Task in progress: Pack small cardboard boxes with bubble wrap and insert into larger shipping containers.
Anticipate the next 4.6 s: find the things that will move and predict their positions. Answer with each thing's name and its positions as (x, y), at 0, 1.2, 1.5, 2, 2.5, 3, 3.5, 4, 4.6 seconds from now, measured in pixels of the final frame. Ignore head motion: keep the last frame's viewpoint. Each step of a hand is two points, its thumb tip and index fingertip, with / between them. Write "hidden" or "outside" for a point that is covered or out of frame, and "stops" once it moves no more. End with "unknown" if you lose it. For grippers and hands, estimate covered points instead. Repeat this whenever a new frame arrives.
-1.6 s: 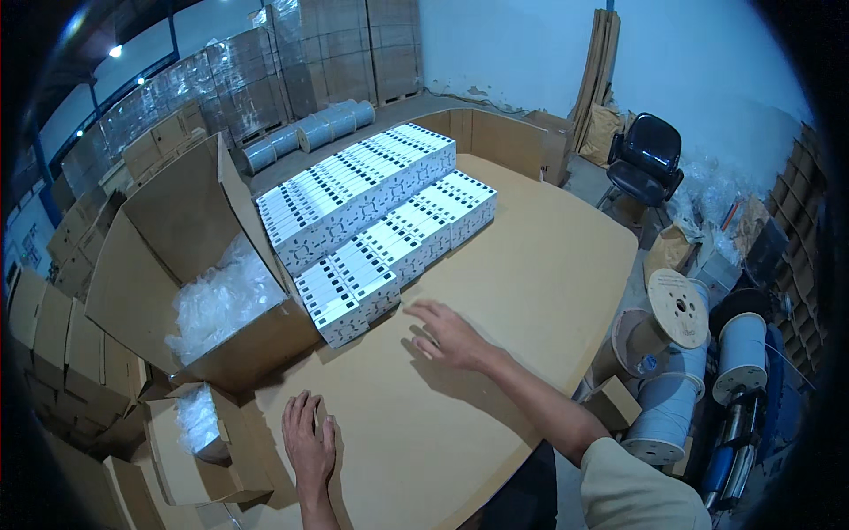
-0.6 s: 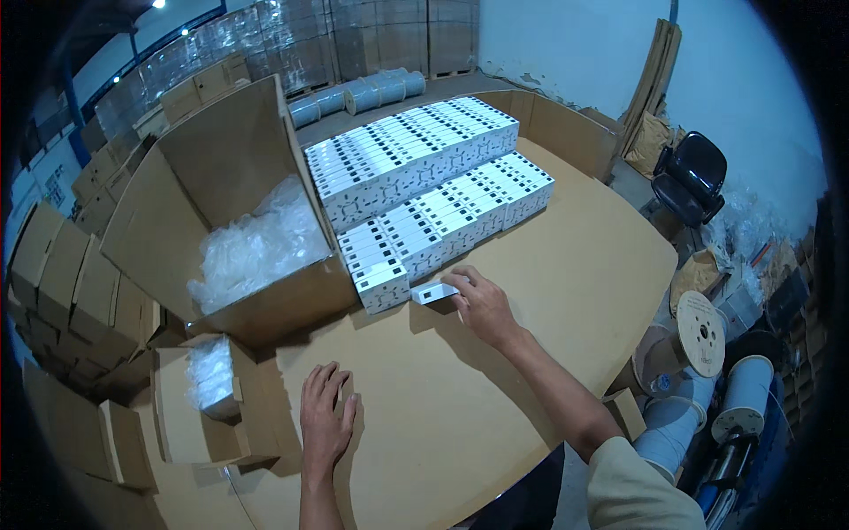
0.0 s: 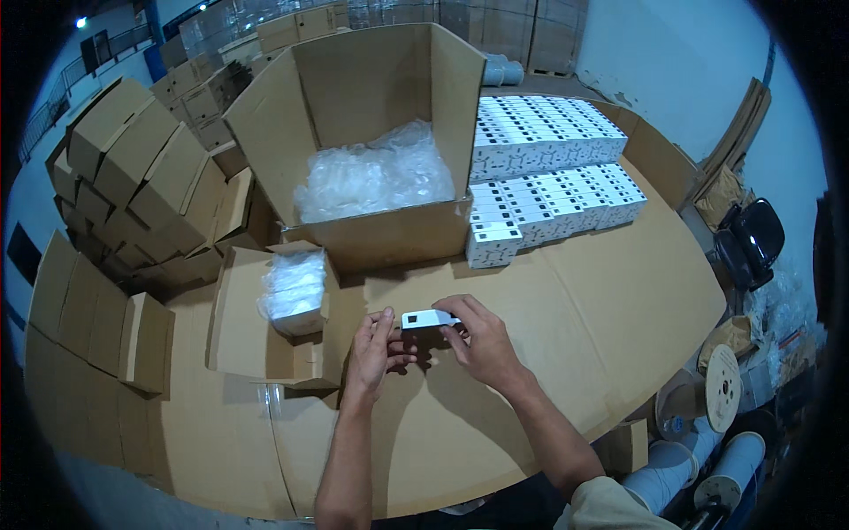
clear plastic bag: hidden hidden hidden hidden (328, 163) (330, 127) (330, 123) (334, 132) (318, 132)
left hand: (391, 314)/(396, 316) (398, 337)/(386, 311) (395, 370)/(373, 328) (346, 176)/(339, 168) (326, 160)/(322, 158) (312, 112)/(310, 107) (308, 106)/(301, 112) (306, 119)/(308, 120) (298, 107)/(310, 105)
right hand: (450, 328)/(442, 308) (447, 326)/(448, 305) (463, 328)/(457, 306) (463, 334)/(457, 314) (459, 336)/(454, 315) stops

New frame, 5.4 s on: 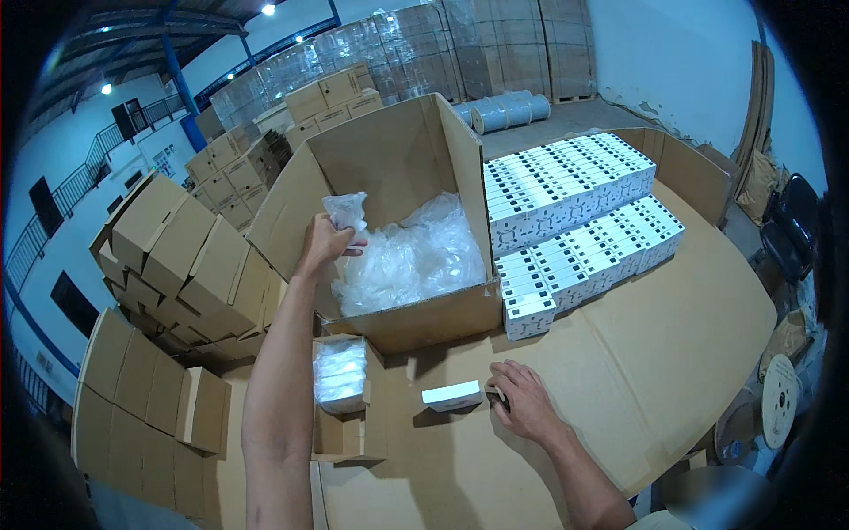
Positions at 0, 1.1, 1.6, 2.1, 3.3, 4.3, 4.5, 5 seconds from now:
clear plastic bag: (346, 216) (415, 357) (457, 425) (461, 419) (468, 425) (461, 446) (464, 449) (453, 442)
left hand: (359, 229)/(356, 224) (420, 385)/(398, 341) (457, 443)/(441, 416) (455, 433)/(443, 417) (439, 440)/(440, 435) (429, 432)/(437, 435) (424, 434)/(436, 439) (410, 424)/(420, 429)
right hand: (499, 404)/(492, 384) (517, 379)/(514, 363) (478, 421)/(481, 412) (494, 411)/(492, 411) (509, 402)/(506, 410) (494, 413)/(491, 420) (497, 410)/(494, 416) (467, 425)/(466, 410)

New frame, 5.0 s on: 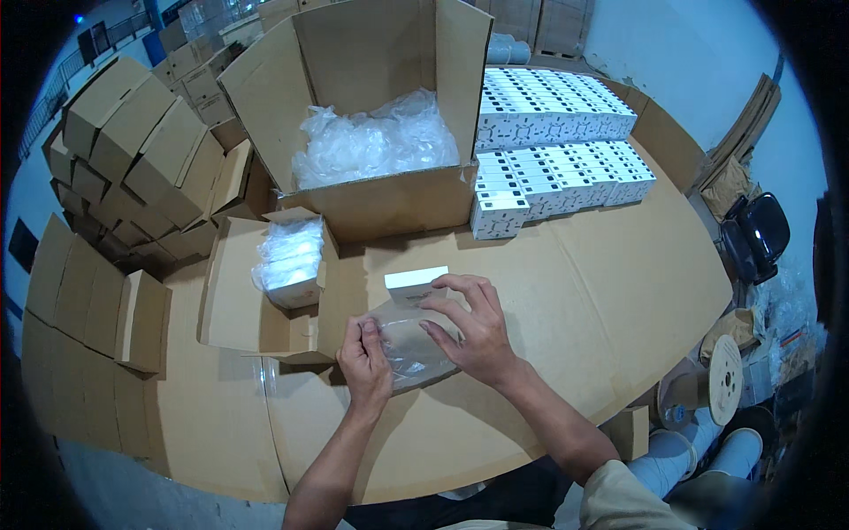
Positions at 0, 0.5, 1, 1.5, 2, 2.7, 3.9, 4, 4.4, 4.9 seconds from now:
small white box with logo: (417, 284) (417, 284) (417, 284) (417, 284) (417, 284) (453, 247) (422, 311) (427, 310) (423, 317) (402, 307)
left hand: (367, 320)/(377, 328) (426, 346)/(392, 316) (428, 348)/(399, 322) (430, 363)/(410, 336) (427, 357)/(405, 328) (430, 361)/(408, 331) (430, 362)/(408, 327) (429, 361)/(409, 326) (414, 336)/(408, 326) (377, 309)/(385, 310)
right hand: (432, 322)/(433, 302) (443, 324)/(443, 314) (427, 336)/(424, 327) (427, 324)/(419, 316) (462, 282)/(454, 257) (473, 269)/(490, 246) (451, 296)/(455, 284) (453, 293)/(455, 283) (447, 298)/(449, 288) (437, 304)/(434, 299)

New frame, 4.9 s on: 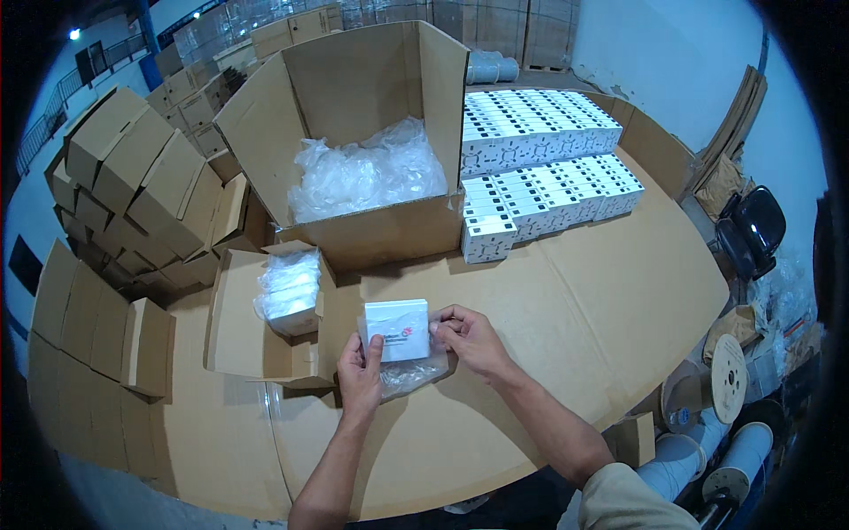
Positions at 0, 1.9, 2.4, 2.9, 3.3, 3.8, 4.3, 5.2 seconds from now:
small white box with logo: (397, 331) (417, 339) (417, 334) (423, 333) (420, 334) (413, 336) (387, 296) (290, 317)
clear plastic bag: (405, 355) (416, 333) (416, 330) (421, 331) (419, 331) (412, 336) (383, 296) (287, 316)
left hand: (374, 334)/(382, 335) (394, 328)/(390, 336) (390, 321)/(380, 335) (401, 336)/(399, 326) (413, 339)/(409, 325) (418, 335)/(405, 317) (407, 426)/(386, 392) (396, 459)/(383, 436)
right hand: (431, 327)/(428, 323) (438, 318)/(446, 323) (438, 340)/(429, 320) (434, 335)/(429, 317) (436, 336)/(430, 318) (442, 336)/(429, 318) (415, 302)/(408, 283) (316, 316)/(309, 301)

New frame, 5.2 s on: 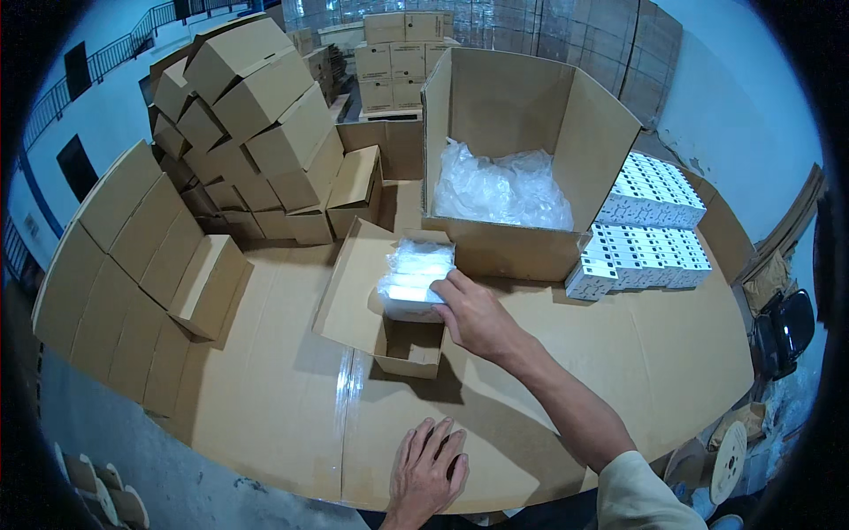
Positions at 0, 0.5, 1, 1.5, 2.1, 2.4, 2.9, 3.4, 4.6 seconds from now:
small white box with logo: (592, 285) (592, 285) (592, 285) (592, 285) (590, 292) (580, 302) (513, 326) (510, 322) (522, 325)
left hand: (463, 459)/(460, 435) (461, 460)/(458, 436) (459, 456)/(461, 434) (494, 381)/(497, 355) (498, 349)/(500, 324) (501, 345)/(502, 322) (479, 315)/(476, 314) (492, 333)/(485, 310) (496, 276)/(483, 251)
right hand: (438, 308)/(435, 291) (429, 312)/(426, 302) (457, 342)/(456, 292) (583, 318)/(589, 296) (597, 306)/(608, 281) (588, 316)/(593, 298) (532, 342)/(533, 322) (530, 339)/(541, 325) (543, 357)/(544, 339)

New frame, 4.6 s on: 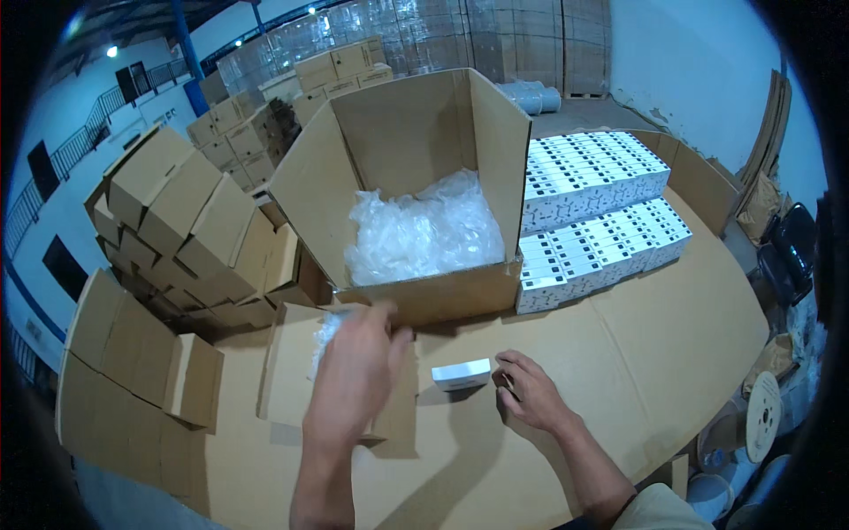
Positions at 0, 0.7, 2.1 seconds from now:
clear plastic bag: hidden (373, 198) (467, 426)
left hand: (405, 341)/(389, 317) (355, 186)/(353, 188) (459, 420)/(462, 415)
right hand: (504, 391)/(501, 373) (498, 396)/(497, 379) (480, 424)/(469, 405)

